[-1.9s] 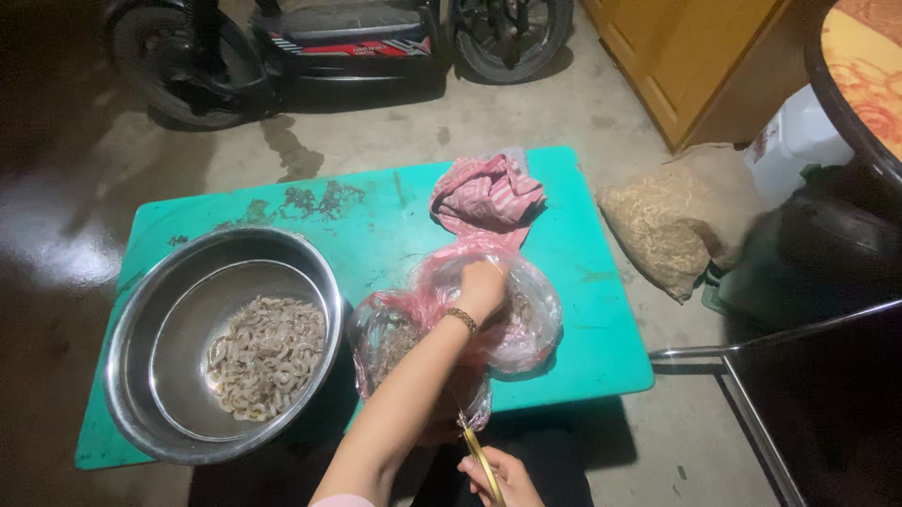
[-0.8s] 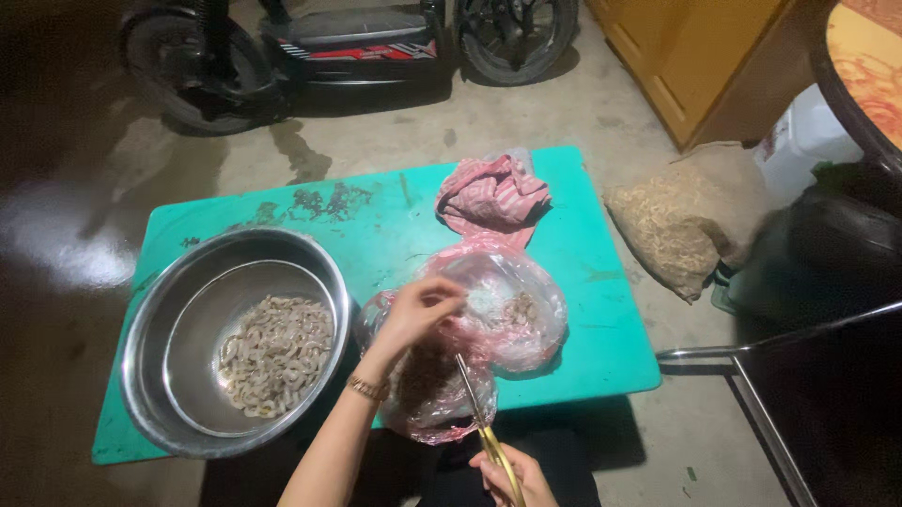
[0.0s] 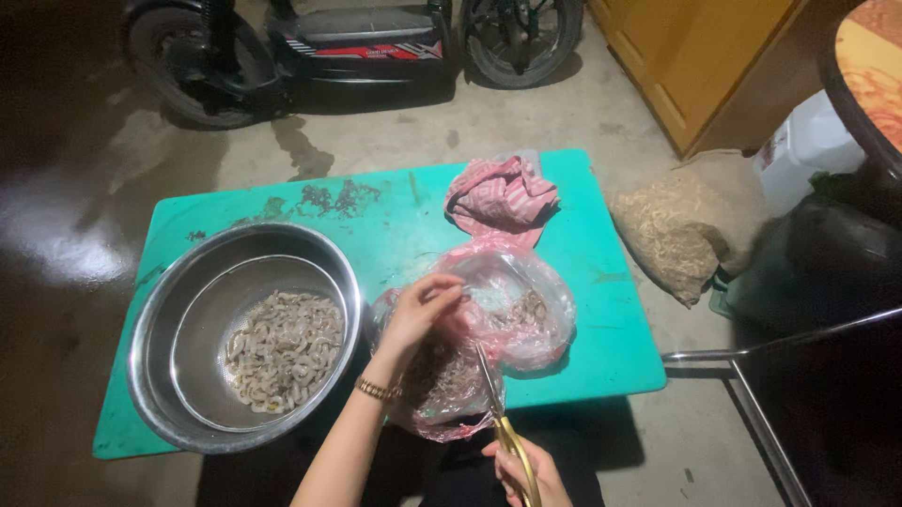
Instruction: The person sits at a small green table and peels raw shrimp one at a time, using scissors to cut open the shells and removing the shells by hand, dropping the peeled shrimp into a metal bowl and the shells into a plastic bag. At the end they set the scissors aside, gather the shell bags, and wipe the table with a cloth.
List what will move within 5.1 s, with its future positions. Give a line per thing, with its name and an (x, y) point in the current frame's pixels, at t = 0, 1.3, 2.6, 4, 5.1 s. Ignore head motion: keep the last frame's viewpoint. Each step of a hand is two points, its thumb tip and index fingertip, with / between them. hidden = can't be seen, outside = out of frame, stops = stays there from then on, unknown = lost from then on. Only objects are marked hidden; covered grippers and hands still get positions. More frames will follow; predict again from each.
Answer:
gold-handled scissors: (502, 421) (475, 431) (471, 416) (468, 436) (486, 417)
small raw shrimp: (465, 293) (435, 367) (413, 367) hidden hidden
small raw shrimp: hidden hidden hidden (489, 280) (426, 340)
left hand: (456, 292)/(462, 283) (425, 370)/(421, 361) (406, 376)/(407, 362) (489, 290)/(486, 283) (422, 349)/(420, 338)
right hand: (500, 454)/(489, 452) (469, 478)/(466, 452) (473, 438)/(463, 443) (466, 459)/(472, 470) (492, 436)/(472, 445)

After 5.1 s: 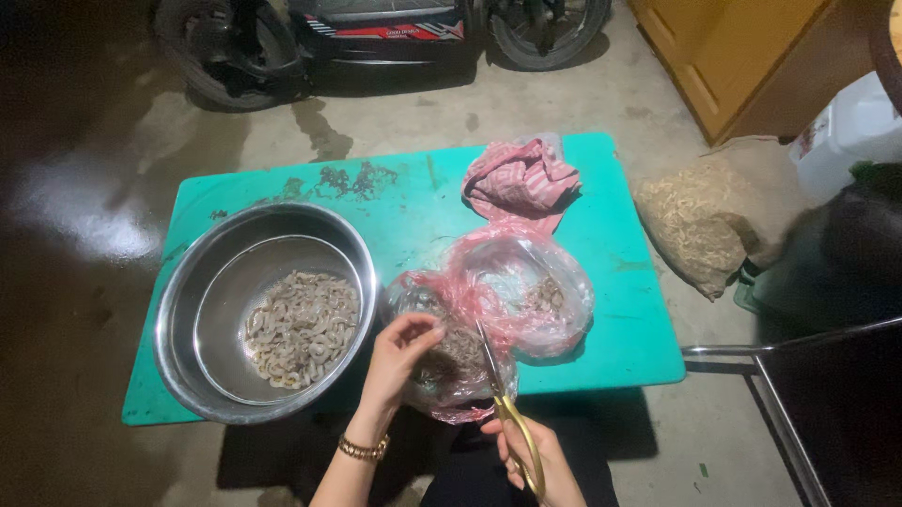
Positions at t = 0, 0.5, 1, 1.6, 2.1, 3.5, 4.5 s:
gold-handled scissors: (503, 404) (500, 405) (508, 403) (493, 412) (489, 406) (484, 414) (480, 421)
small raw shrimp: (444, 325) (461, 342) (459, 345) (453, 348) (455, 356) hidden hidden
left hand: (440, 334)/(438, 323) (453, 355)/(457, 330) (451, 353)/(455, 340) (447, 356)/(446, 341) (449, 363)/(450, 353) (529, 317)/(527, 299) (572, 325)/(568, 299)
right hand: (508, 423)/(488, 432) (501, 429)/(490, 435) (510, 434)/(499, 426) (489, 457)/(486, 434) (480, 449)/(488, 428) (482, 435)/(483, 439) (478, 440)/(479, 441)

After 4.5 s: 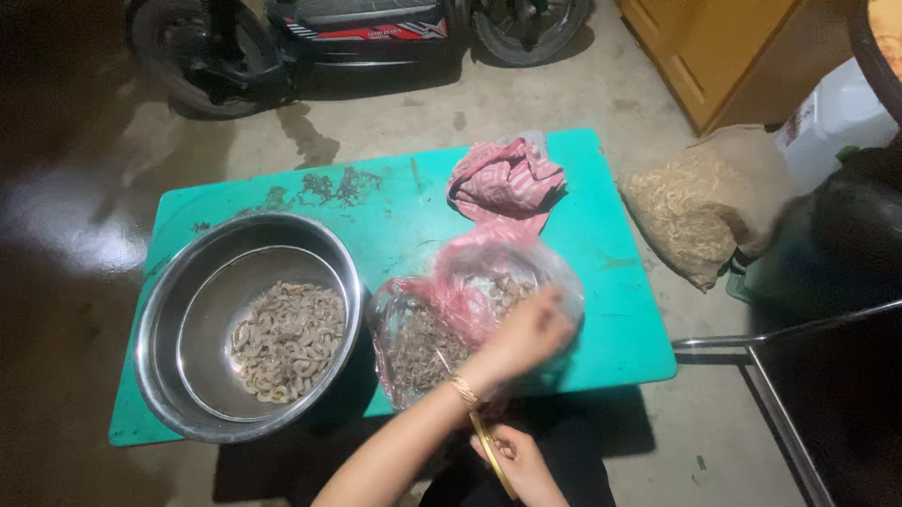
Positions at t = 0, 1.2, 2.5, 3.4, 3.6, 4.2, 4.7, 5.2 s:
gold-handled scissors: (476, 424) (476, 423) (476, 428) (502, 426) (505, 424) (477, 411) (481, 397) (470, 414)
small raw shrimp: hidden hidden hidden (462, 286) (446, 322) (437, 357) (358, 347) hidden
left hand: (564, 324)/(559, 298) (477, 283)/(480, 274) (494, 277)/(493, 273) (451, 296)/(455, 285) (436, 328)/(441, 314) (429, 360)/(429, 354) (344, 355)/(342, 341) (467, 304)/(473, 294)
right hand: (475, 444)/(477, 444) (473, 447)/(477, 455) (472, 453)/(478, 461) (499, 460)/(494, 451) (501, 464)/(495, 445) (474, 439)/(469, 433) (482, 421)/(472, 422) (465, 440)/(466, 439)

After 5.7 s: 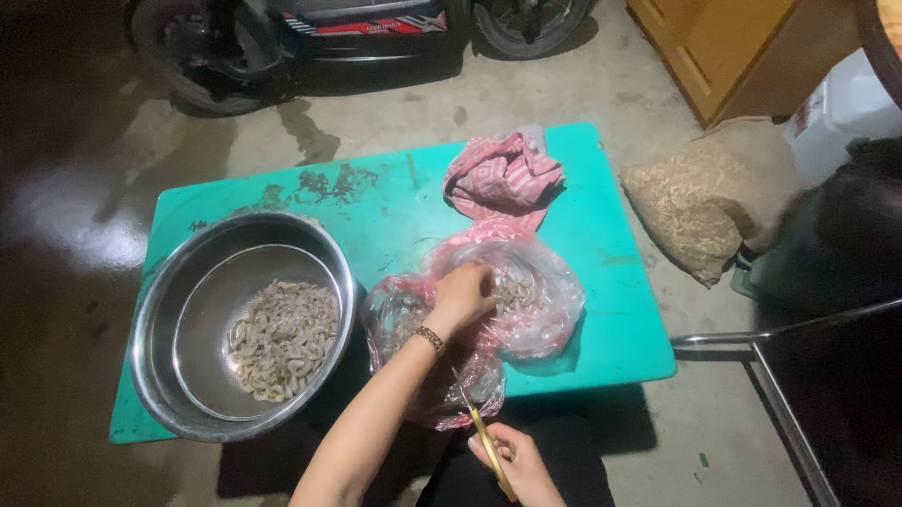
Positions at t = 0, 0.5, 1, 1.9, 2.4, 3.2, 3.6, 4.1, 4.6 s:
gold-handled scissors: (476, 420) (477, 422) (505, 417) (474, 401) (468, 402) (491, 415) (489, 408) (478, 401) (466, 399)
small raw shrimp: hidden (495, 279) (459, 319) (408, 355) hidden hidden hidden hidden hidden
small raw shrimp: hidden hidden hidden hidden hidden (496, 275) (451, 338) (420, 347) hidden
left hand: (489, 299)/(488, 281) (494, 292)/(490, 284) (451, 328)/(447, 317) (405, 363)/(400, 351) (356, 325)/(338, 297) (489, 282)/(487, 273) (442, 345)/(445, 338) (411, 354)/(412, 341) (391, 325)/(389, 303)
right hand: (472, 445)/(474, 446) (471, 445)/(474, 449) (504, 449)/(488, 435) (477, 421)/(466, 426) (466, 429)/(462, 432) (486, 440)/(485, 444) (490, 439)/(478, 427) (478, 421)/(465, 428) (466, 425)/(458, 433)

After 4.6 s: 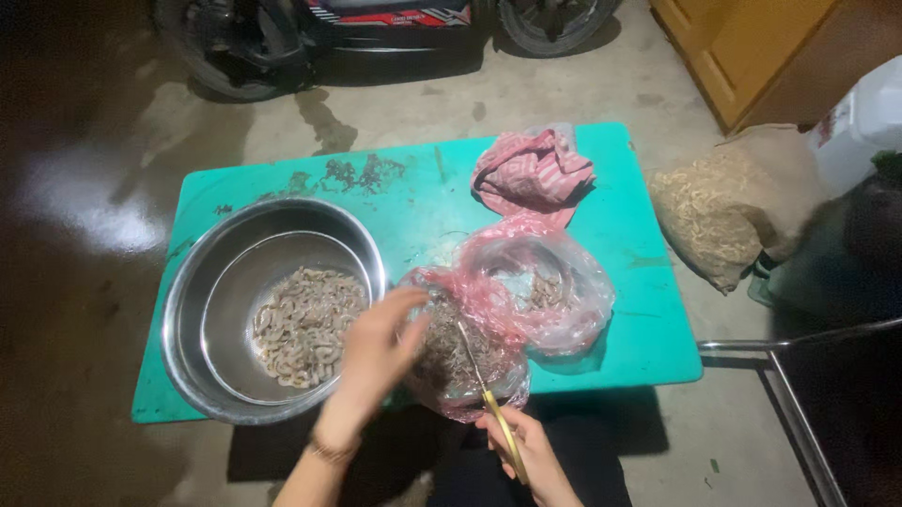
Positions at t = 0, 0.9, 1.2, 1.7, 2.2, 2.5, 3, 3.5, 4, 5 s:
gold-handled scissors: (489, 397) (504, 415) (491, 414) (498, 414) (502, 416) (503, 413) (510, 415) (498, 405) (504, 394) (498, 412)
small raw shrimp: hidden hidden hidden hidden (527, 260) (506, 272) (469, 315) (468, 347) (442, 341) hidden
left hand: (426, 320)/(423, 297) (520, 258)/(520, 256) (523, 279)/(526, 269) (528, 284)/(524, 277) (522, 278)/(520, 266) (500, 277)/(499, 263) (461, 321)/(460, 312) (460, 352)/(458, 343) (436, 348)/(436, 338) (502, 271)/(507, 273)
right hand: (490, 423)/(480, 430) (499, 432)/(492, 441) (485, 433)/(482, 443) (491, 435)/(487, 445) (495, 436)/(491, 446) (495, 435)/(492, 446) (503, 454)/(498, 438) (490, 437)/(487, 424) (501, 418)/(491, 416) (492, 438)/(494, 442)

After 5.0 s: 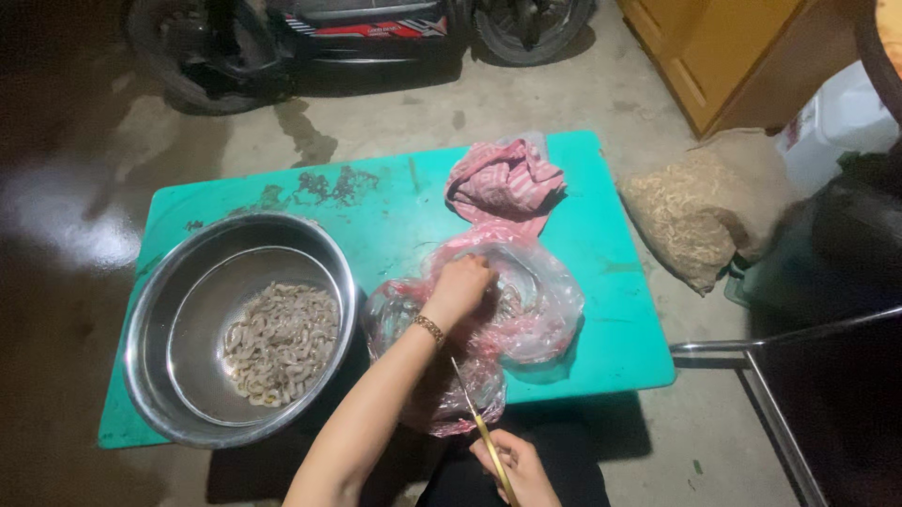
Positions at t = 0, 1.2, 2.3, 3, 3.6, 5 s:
gold-handled scissors: (481, 424) (477, 415) (481, 425) (486, 418) (520, 377) (504, 405)
small raw shrimp: hidden hidden hidden (489, 279) (462, 300) (451, 332)
left hand: (482, 282)/(486, 283) (428, 360)/(433, 351) (489, 290)/(491, 285) (480, 282)/(482, 275) (448, 307)/(452, 298) (442, 339)/(444, 327)
right hand: (475, 451)/(477, 455) (477, 436)/(468, 449) (478, 448)/(470, 456) (484, 443)/(477, 451) (500, 424)/(531, 388) (499, 438)/(496, 421)

